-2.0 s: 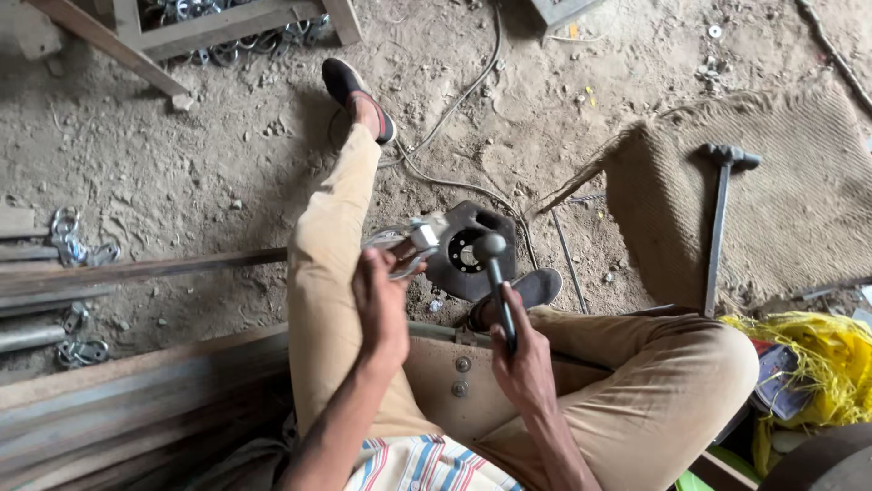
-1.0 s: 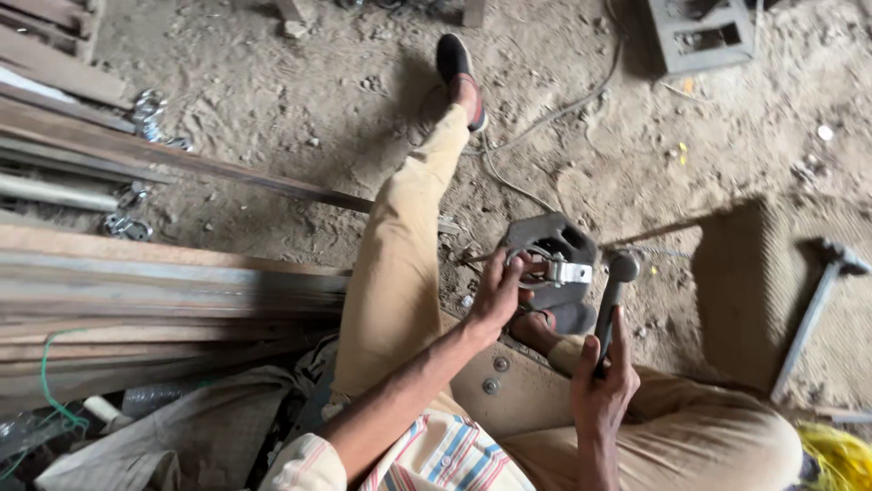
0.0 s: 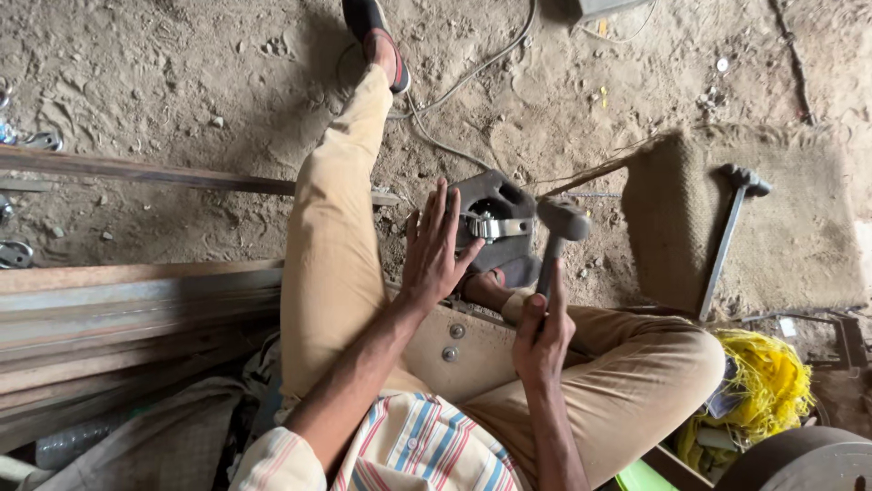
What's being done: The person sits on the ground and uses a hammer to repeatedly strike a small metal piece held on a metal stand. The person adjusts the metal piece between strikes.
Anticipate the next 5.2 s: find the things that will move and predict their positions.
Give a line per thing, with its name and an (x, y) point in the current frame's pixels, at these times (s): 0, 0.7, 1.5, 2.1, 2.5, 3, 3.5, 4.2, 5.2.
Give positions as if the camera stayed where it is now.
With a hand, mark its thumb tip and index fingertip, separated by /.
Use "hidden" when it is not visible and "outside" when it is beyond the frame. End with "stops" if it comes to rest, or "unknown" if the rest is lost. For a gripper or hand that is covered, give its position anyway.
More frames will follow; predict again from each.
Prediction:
ball-peen hammer with black grip: (550, 262) (569, 272) (548, 264) (522, 252) (520, 246) (533, 267) (500, 300) (526, 247) (574, 293)
shiny metal bracket with ring: (490, 228) (491, 223) (488, 229) (481, 222) (483, 216) (486, 222) (489, 223) (485, 210) (487, 223)
left hand: (482, 240)/(452, 190) (485, 239)/(453, 186) (483, 248)/(462, 198) (446, 211)/(443, 202) (477, 236)/(461, 191) (476, 242)/(475, 194) (457, 219)/(450, 178) (455, 196)/(453, 177) (447, 208)/(446, 171)
right hand: (538, 294)/(559, 260) (552, 303)/(582, 275) (540, 296)/(560, 260) (515, 302)/(535, 261) (515, 289)/(534, 250) (524, 296)/(548, 266) (498, 315)/(518, 312) (522, 276)/(529, 263) (549, 299)/(546, 299)

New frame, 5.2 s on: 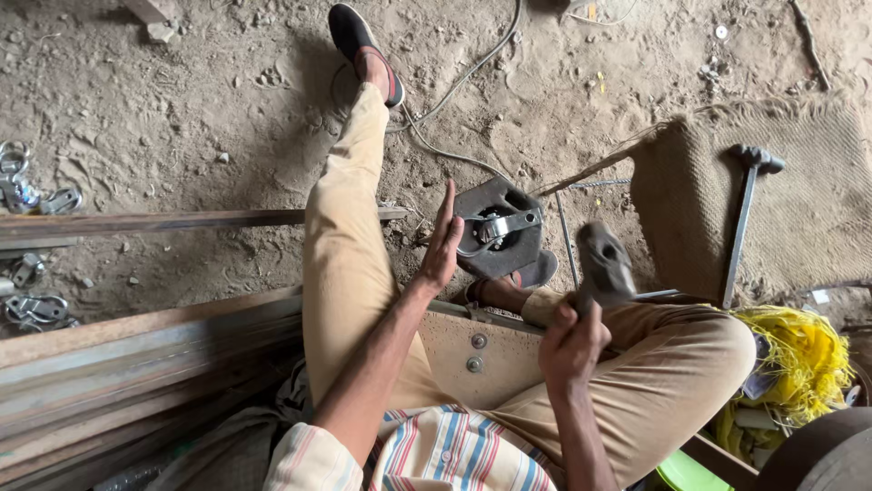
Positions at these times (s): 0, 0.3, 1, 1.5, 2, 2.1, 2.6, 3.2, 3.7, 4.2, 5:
ball-peen hammer with black grip: (593, 291) (529, 253) (505, 243) (504, 243) (502, 235) (504, 235) (505, 233) (507, 233) (508, 232) (508, 242) (498, 240)
left hand: (454, 217)/(449, 180) (457, 224)/(440, 181) (465, 228)/(456, 189) (474, 223)/(463, 187) (475, 224)/(457, 190) (482, 225)/(471, 193) (482, 222)/(462, 187) (481, 222)/(462, 189) (482, 223)/(464, 189) (484, 227)/(469, 194) (470, 222)/(457, 190)
right hand: (568, 299)/(565, 299) (527, 284)/(540, 275) (509, 275)/(533, 241) (500, 277)/(517, 237) (501, 274)/(518, 232) (503, 275)/(517, 234) (505, 271)/(523, 233) (505, 281)/(529, 240) (506, 278)/(529, 240) (501, 287)/(527, 246) (498, 285)/(517, 245)

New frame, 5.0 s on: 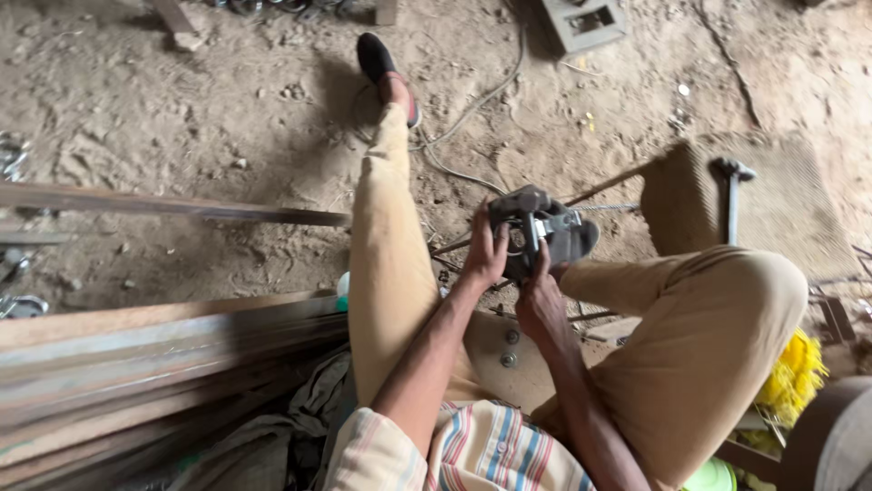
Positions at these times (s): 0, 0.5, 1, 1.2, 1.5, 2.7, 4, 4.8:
ball-peen hammer with black grip: (531, 239) (526, 230) (540, 235) (572, 229) (568, 231) (543, 234) stops
shiny metal bracket with ring: (533, 229) (524, 224) (524, 226) (531, 225) (532, 223) (495, 214) stops
left hand: (502, 225)/(487, 198) (499, 222)/(484, 196) (502, 219)/(484, 192) (504, 216)/(487, 191) (505, 218)/(487, 194) (478, 200)/(480, 203) (497, 218)/(486, 234) (498, 210)/(487, 226)
right hand: (530, 281)/(550, 242) (528, 280)/(545, 241) (540, 257)/(550, 236) (565, 264)/(570, 246) (566, 261)/(561, 265) (557, 259)/(538, 273) (548, 265)/(559, 228) (545, 264)/(554, 231)

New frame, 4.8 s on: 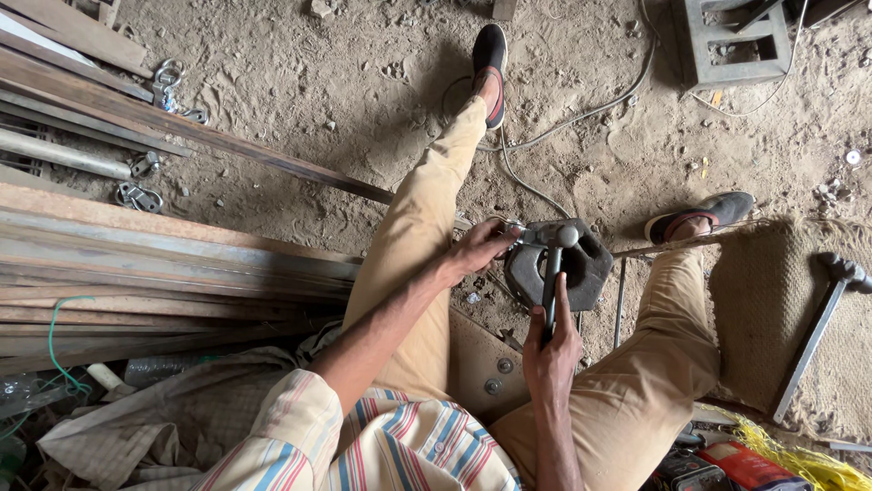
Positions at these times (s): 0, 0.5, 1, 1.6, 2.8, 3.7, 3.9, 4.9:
ball-peen hammer with black grip: (552, 276) (556, 273) (576, 277) (564, 272) (552, 271) (559, 274) stops
left hand: (518, 233)/(508, 246) (518, 231)/(510, 237) (515, 231)/(511, 235) (509, 223)/(502, 239) (505, 227)/(489, 246) stops
right hand: (541, 307)/(565, 276) (548, 308)/(567, 278) (565, 314)/(588, 285) (553, 309)/(574, 276) (548, 312)/(563, 273) (551, 310)/(570, 272) stops

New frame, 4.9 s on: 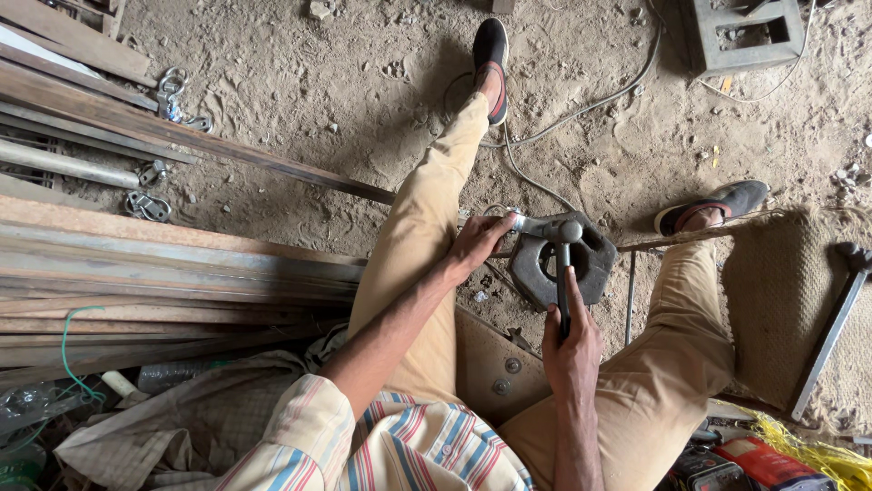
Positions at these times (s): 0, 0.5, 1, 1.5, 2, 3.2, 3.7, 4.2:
left hand: (510, 217)/(489, 240) (511, 218)/(491, 241) (511, 217)/(491, 240) (510, 217)/(487, 238) (511, 219)/(496, 242) (513, 220)/(509, 239) (509, 214)/(500, 239) (510, 215)/(509, 234)

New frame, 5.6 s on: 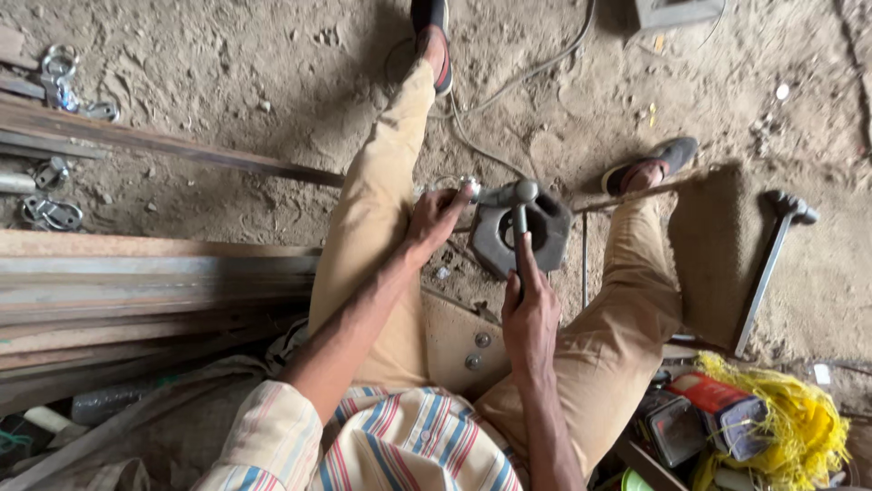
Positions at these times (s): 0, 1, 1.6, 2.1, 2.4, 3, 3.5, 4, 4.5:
ball-peen hammer with black grip: (520, 229) (514, 273) (544, 269) (570, 271) (558, 276) (546, 277) (565, 267) (468, 302) (472, 296)
shiny metal bracket with ring: (471, 190) (472, 188) (461, 175) (448, 173) (448, 173) (449, 183) stops
left hand: (469, 188)/(452, 215) (461, 175)/(470, 186) (445, 161)/(463, 170) (434, 154)/(455, 166) (435, 156)/(456, 168) (435, 170)/(453, 191) (432, 170)/(450, 187) (429, 171)/(449, 189) (436, 170)/(458, 190)
right hand: (517, 270)/(530, 232) (505, 328)/(529, 285) (527, 303)/(541, 279) (565, 287)/(554, 275) (556, 286)/(542, 291) (541, 285)/(532, 289) (543, 294)/(577, 272) (528, 343)/(487, 290) (521, 337)/(481, 289)

